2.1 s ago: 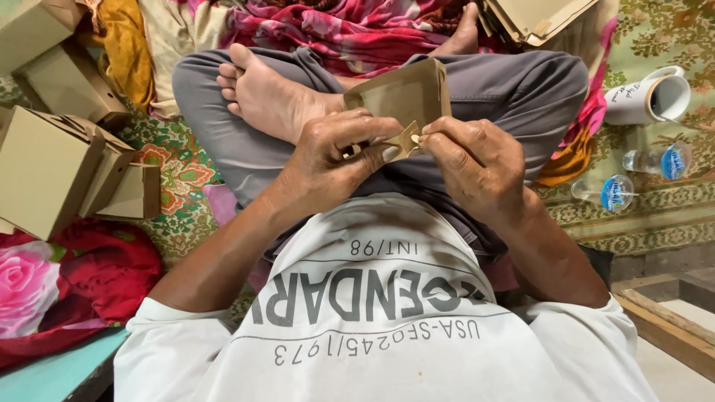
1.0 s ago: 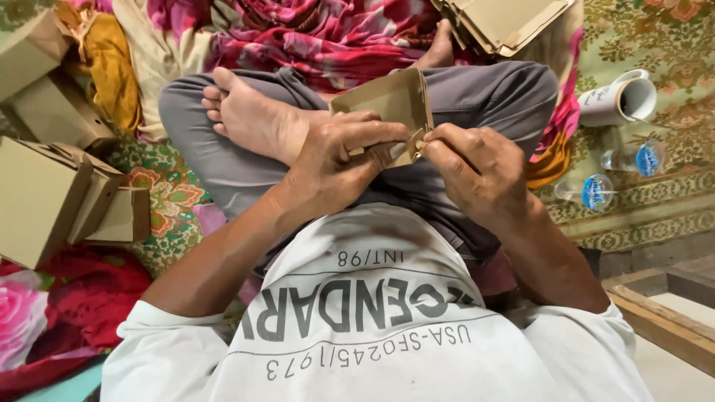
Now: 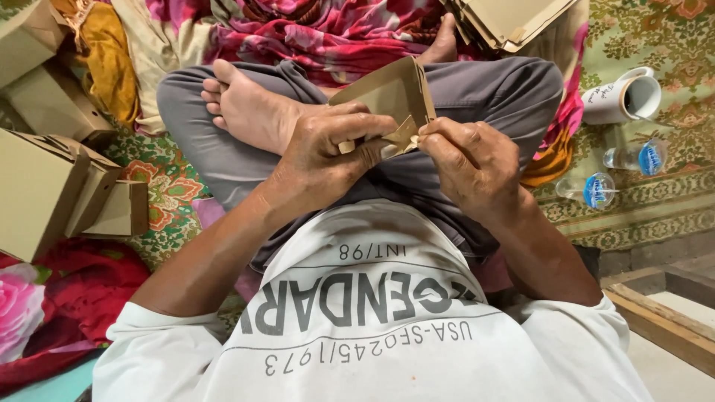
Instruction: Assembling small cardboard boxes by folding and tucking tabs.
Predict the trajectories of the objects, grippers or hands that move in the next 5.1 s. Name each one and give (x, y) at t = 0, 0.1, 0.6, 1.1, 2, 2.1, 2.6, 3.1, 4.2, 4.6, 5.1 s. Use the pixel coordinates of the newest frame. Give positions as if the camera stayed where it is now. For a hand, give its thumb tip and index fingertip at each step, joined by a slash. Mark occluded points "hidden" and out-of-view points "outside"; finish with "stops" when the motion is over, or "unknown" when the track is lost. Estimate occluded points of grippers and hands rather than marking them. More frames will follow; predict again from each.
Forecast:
small brown cardboard box: (385, 104) (386, 103) (389, 113) (388, 111) (398, 72) (397, 73) (394, 81) (395, 85) (395, 96) (396, 96) (391, 83)
left hand: (393, 145)/(406, 127) (395, 144)/(408, 124) (392, 146)/(401, 125) (394, 74)/(394, 54) (378, 131)/(376, 117) (392, 148)/(390, 133) (399, 166)/(397, 161) (385, 159)/(391, 169) (406, 180)/(412, 171) (400, 177)/(403, 172) (407, 143)/(410, 140)
right hand: (428, 135)/(422, 139) (427, 135)/(420, 136) (423, 131)/(417, 119) (425, 65)/(411, 49) (429, 130)/(431, 116) (422, 137)/(417, 134) (414, 147)/(417, 160) (415, 149)/(415, 161) (427, 169)/(428, 173) (423, 168)/(427, 171) (428, 132)/(432, 140)

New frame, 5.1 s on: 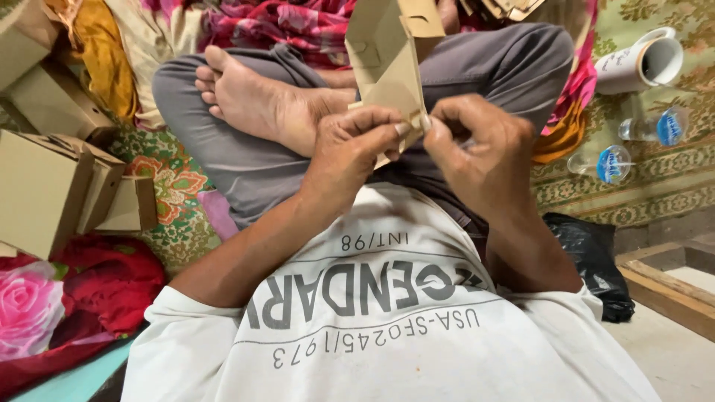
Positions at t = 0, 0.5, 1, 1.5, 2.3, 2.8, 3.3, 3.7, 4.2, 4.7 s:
small brown cardboard box: (391, 65) (394, 18) (390, 44) (391, 45) (383, 47) (387, 50) (393, 51) (389, 51) stops
left hand: (409, 129)/(412, 126) (404, 55)/(413, 46) (404, 93)/(402, 96) (401, 108)/(401, 110) (396, 116)/(401, 119) (398, 118)/(405, 118) (399, 120)/(405, 120) (399, 120)/(403, 120) (399, 120)/(403, 120) (390, 124)/(400, 113)
right hand: (432, 117)/(436, 125) (450, 35)/(442, 34) (429, 83)/(428, 93) (419, 92)/(421, 99) (422, 113)/(426, 109) (430, 112)/(423, 99) (427, 115)/(431, 112) (432, 116)/(433, 111) (422, 113)/(420, 103) (418, 116)/(416, 110)

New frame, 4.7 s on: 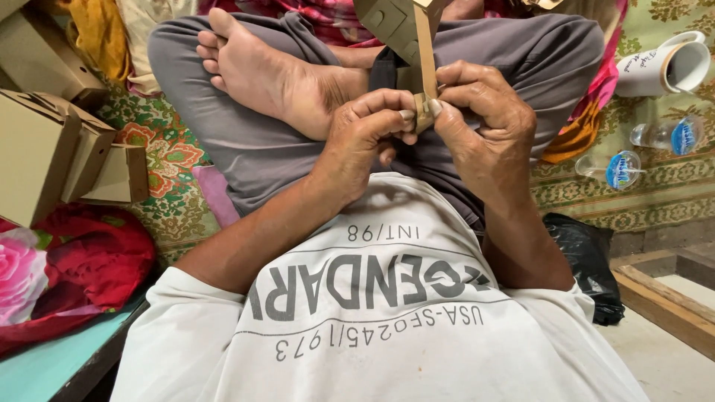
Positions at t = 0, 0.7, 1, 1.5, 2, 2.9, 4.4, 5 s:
small brown cardboard box: (407, 40) (400, 36) (397, 39) (397, 39) (395, 42) (396, 43) (408, 17) (419, 14)
left hand: (404, 118)/(415, 107) (408, 119)/(416, 106) (404, 135)/(417, 106) (409, 136)/(416, 113) (402, 141)/(414, 120) (394, 135)/(401, 139) (423, 102)/(426, 101) (431, 93)/(431, 95)
right hand: (437, 112)/(435, 106) (432, 123)/(430, 109) (429, 125)/(427, 110) (428, 128)/(432, 113) (425, 133)/(428, 127) (430, 133)/(430, 126) (450, 113)/(452, 115) (436, 115)/(455, 104)

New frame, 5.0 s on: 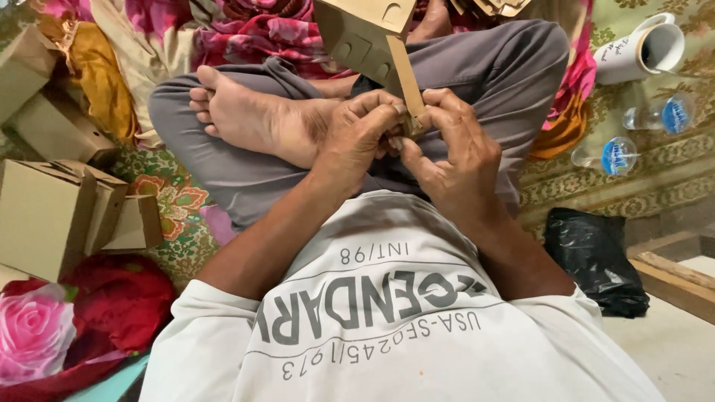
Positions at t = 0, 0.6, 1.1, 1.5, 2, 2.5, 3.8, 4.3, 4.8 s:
small brown cardboard box: (374, 47) (370, 51) (368, 53) (368, 54) (368, 55) (367, 59) (362, 91) (358, 91) (353, 84)
left hand: (399, 113)/(400, 115) (400, 102)/(400, 106) (404, 133)/(410, 129) (403, 129)/(407, 123) (402, 130)/(405, 125) (400, 132)/(410, 129) (434, 124)/(438, 129) (433, 132)/(439, 133) (428, 126)/(432, 132)
right hand: (404, 133)/(419, 121) (415, 126)/(422, 115) (413, 128)/(419, 117) (408, 130)/(414, 113) (411, 131)/(414, 115) (411, 137)/(418, 111) (448, 124)/(454, 114) (450, 114)/(453, 113) (443, 115)/(442, 107)

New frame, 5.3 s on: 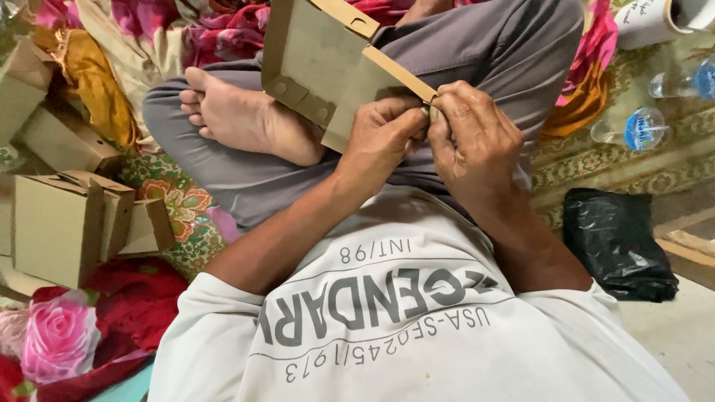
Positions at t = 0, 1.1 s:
left hand: (430, 110)/(424, 129) (368, 121)/(378, 131)
right hand: (438, 107)/(432, 103) (407, 131)/(408, 106)

